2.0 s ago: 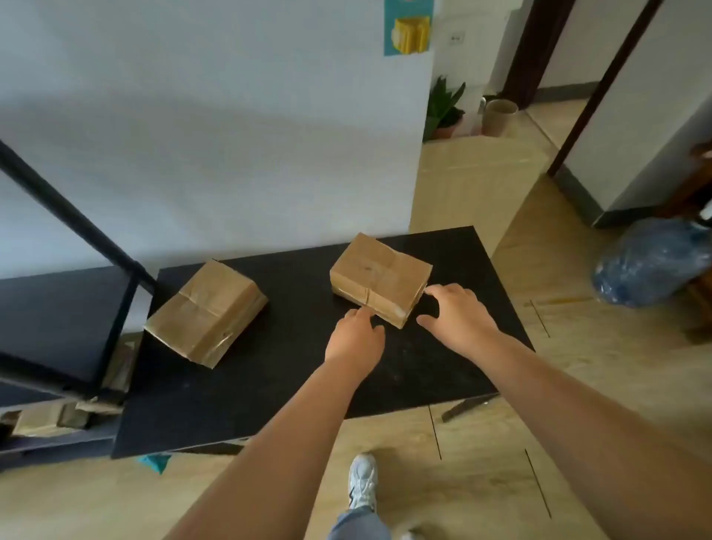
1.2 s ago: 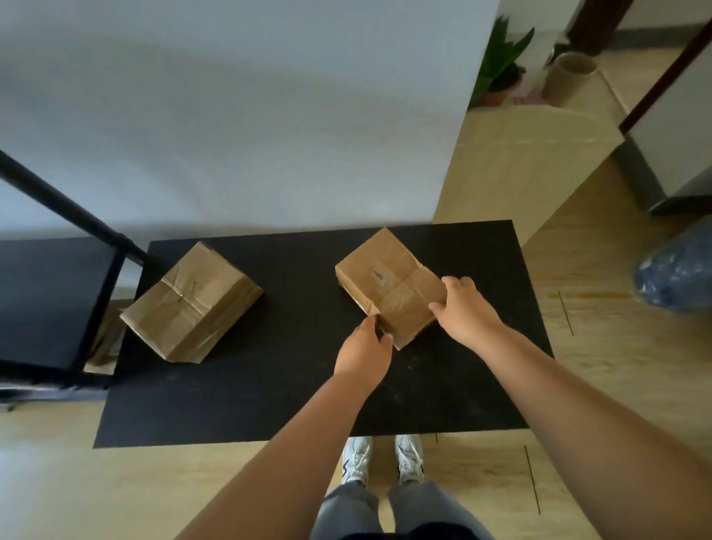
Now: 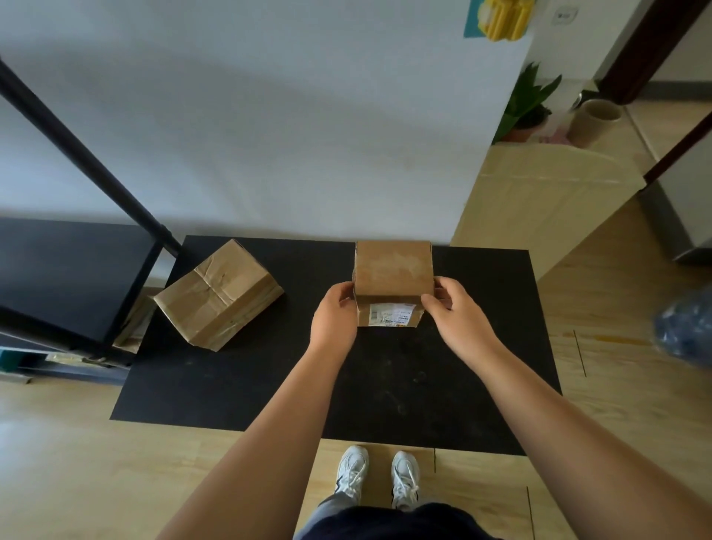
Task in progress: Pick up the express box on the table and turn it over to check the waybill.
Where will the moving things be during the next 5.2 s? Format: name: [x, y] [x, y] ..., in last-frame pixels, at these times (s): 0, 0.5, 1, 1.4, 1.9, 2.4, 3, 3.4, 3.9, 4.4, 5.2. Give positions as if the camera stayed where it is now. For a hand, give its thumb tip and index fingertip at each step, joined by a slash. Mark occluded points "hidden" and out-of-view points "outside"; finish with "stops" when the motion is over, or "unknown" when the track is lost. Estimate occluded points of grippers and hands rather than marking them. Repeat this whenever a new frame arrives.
brown cardboard express box with waybill: [393, 283] [393, 309] [388, 329] [392, 325] [391, 319] [391, 330] [384, 336] [385, 337] [397, 295] [409, 260] [434, 242]
left hand: [351, 297]/[352, 280] [353, 284]/[349, 274] [359, 325]/[364, 302] [358, 330]/[378, 285] [380, 341]/[363, 314] [367, 324]/[368, 288] [372, 341]/[346, 334] [373, 341]/[349, 337] [381, 292]/[356, 291] [363, 253]/[358, 236] [372, 245]/[370, 206]
right hand: [423, 295]/[431, 277] [429, 283]/[432, 270] [410, 339]/[426, 305] [415, 346]/[426, 312] [415, 338]/[424, 312] [422, 333]/[420, 308] [401, 349]/[418, 323] [403, 351]/[415, 334] [418, 299]/[436, 292] [447, 279]/[457, 253] [473, 274]/[495, 236]

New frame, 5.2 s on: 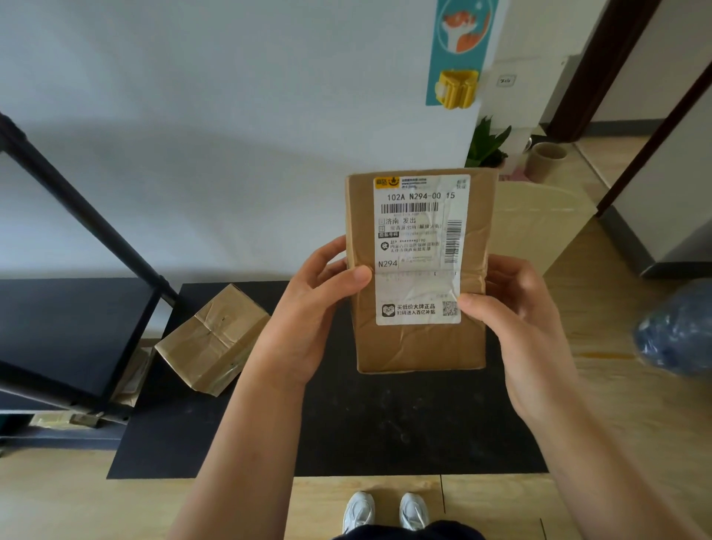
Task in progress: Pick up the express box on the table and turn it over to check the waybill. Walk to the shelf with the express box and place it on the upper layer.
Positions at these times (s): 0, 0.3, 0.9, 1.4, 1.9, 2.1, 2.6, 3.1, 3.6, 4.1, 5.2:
brown cardboard express box with waybill: [419, 271] [416, 271] [419, 274] [370, 304] [155, 433] outside outside outside outside outside outside
left hand: [368, 277]/[362, 245] [368, 258]/[372, 265] [370, 257]/[370, 273] [320, 304]/[328, 307] [58, 482]/[76, 474] outside outside outside outside outside outside
right hand: [454, 295]/[469, 263] [451, 282]/[460, 269] [457, 282]/[460, 272] [403, 305]/[407, 287] [153, 443]/[179, 398] outside outside outside outside outside outside

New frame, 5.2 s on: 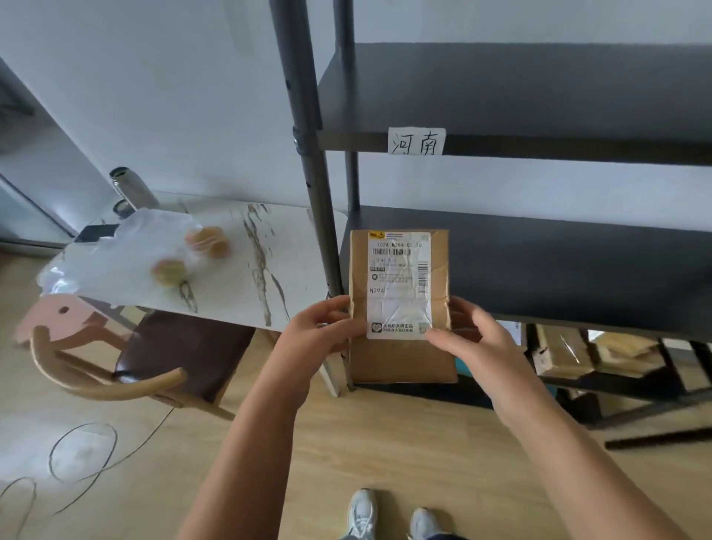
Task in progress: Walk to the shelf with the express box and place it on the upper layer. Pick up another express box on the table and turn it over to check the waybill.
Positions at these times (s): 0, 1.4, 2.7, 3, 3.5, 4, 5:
brown cardboard express box with waybill: [400, 306] outside [474, 11] hidden hidden hidden hidden
left hand: [363, 321]/[357, 301] outside outside outside outside outside outside
right hand: [424, 329]/[436, 297] outside outside outside outside outside outside

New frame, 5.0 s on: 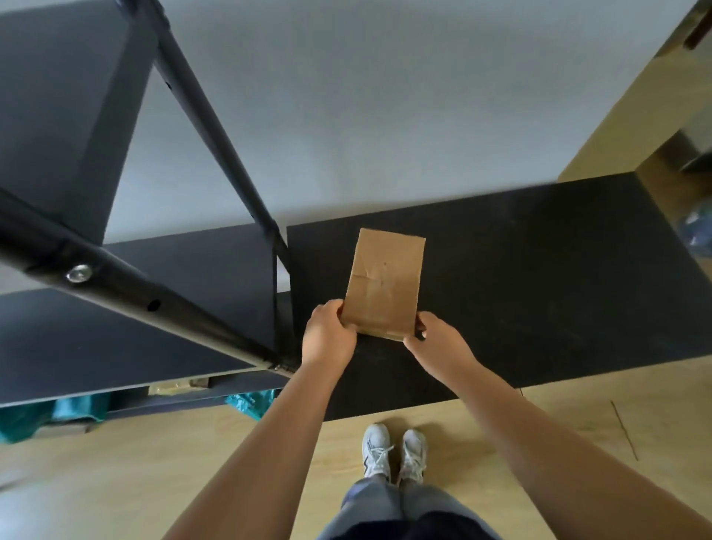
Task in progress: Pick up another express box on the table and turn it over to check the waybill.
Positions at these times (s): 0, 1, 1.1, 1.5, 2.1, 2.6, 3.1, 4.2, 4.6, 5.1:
brown cardboard express box with waybill: [384, 284] [399, 271] [401, 266] [393, 283] [402, 295] [399, 304] [404, 302] [410, 300] [421, 305] [427, 312]
left hand: [351, 320]/[344, 298] [369, 272]/[359, 274] [366, 263]/[363, 269] [349, 281]/[363, 276] [369, 301]/[367, 297] [377, 307]/[359, 266] [362, 313]/[372, 272] [384, 319]/[374, 285] [401, 320]/[377, 307] [407, 322]/[388, 311]
right hand: [408, 334]/[409, 325] [431, 286]/[443, 263] [426, 293]/[432, 267] [430, 277]/[426, 265] [437, 285]/[436, 268] [428, 325]/[443, 295] [443, 311]/[451, 279] [441, 297]/[460, 272] [433, 323]/[448, 316] [446, 313]/[457, 305]

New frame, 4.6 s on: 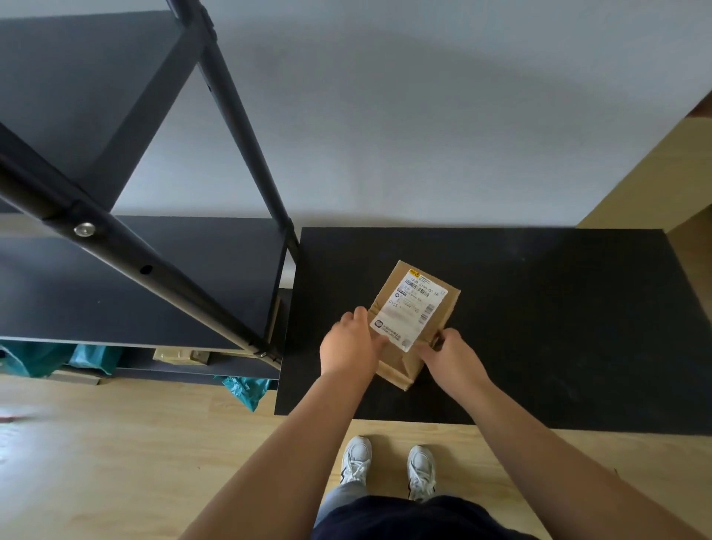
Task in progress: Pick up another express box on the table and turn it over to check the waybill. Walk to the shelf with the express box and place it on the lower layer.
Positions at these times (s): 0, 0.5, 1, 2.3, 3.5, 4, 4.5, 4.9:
brown cardboard express box with waybill: [411, 323] [416, 331] [431, 304] [444, 290] outside outside outside outside
left hand: [384, 332]/[365, 315] [390, 335]/[377, 322] [398, 302]/[389, 297] [409, 290]/[376, 265] outside outside outside outside
right hand: [415, 341]/[433, 338] [430, 334]/[446, 329] [450, 299]/[469, 289] [485, 290]/[486, 266] outside outside outside outside

